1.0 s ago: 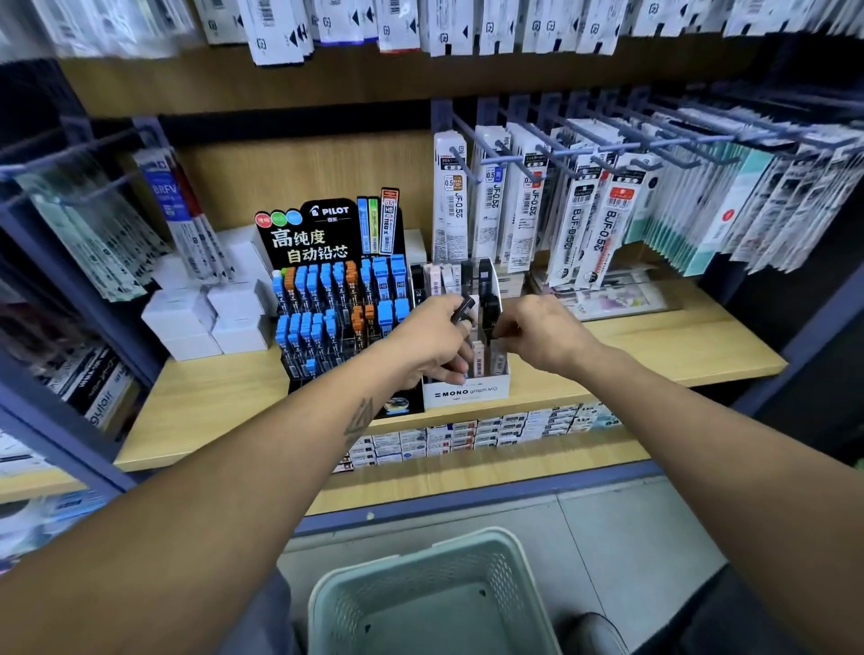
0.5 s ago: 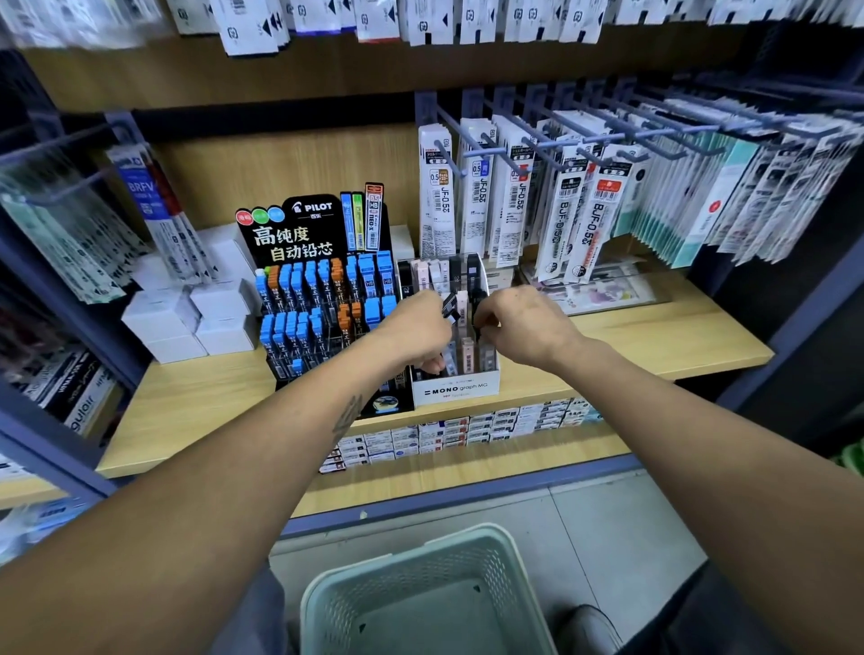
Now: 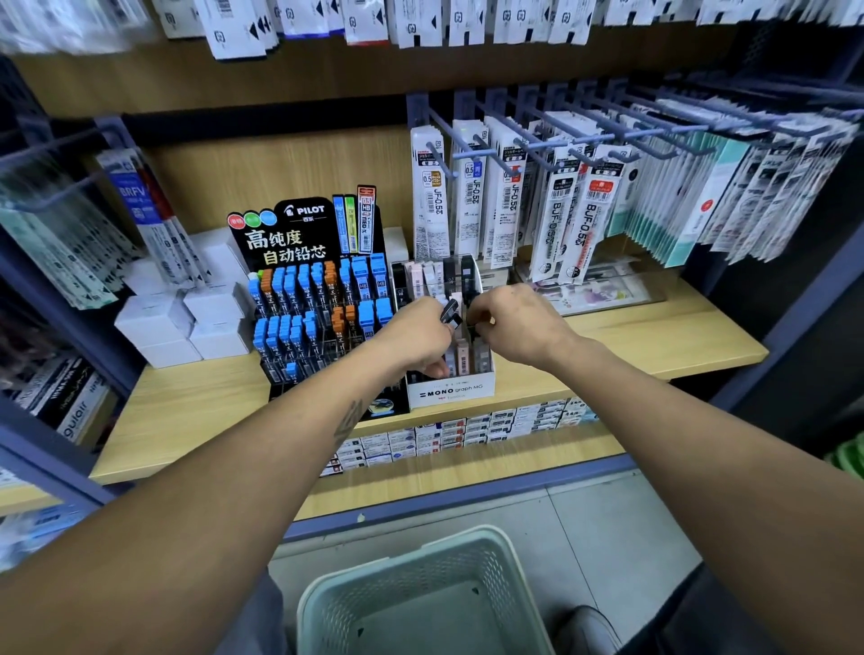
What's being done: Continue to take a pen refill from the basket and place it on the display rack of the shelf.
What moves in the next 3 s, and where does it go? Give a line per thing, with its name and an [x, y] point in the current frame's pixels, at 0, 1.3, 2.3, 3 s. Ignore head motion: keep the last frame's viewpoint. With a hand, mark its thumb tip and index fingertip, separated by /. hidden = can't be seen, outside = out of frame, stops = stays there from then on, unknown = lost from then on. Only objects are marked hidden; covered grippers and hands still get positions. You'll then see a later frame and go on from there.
black pencil lead refill case: [450, 312] [442, 294] [451, 272] [449, 273]
left hand: [444, 327]/[444, 322] [450, 284]/[460, 279] [417, 287]/[432, 282] [409, 270]/[428, 263]
right hand: [486, 322]/[467, 324] [452, 271]/[445, 256] [451, 244]/[452, 231] [444, 262]/[443, 250]

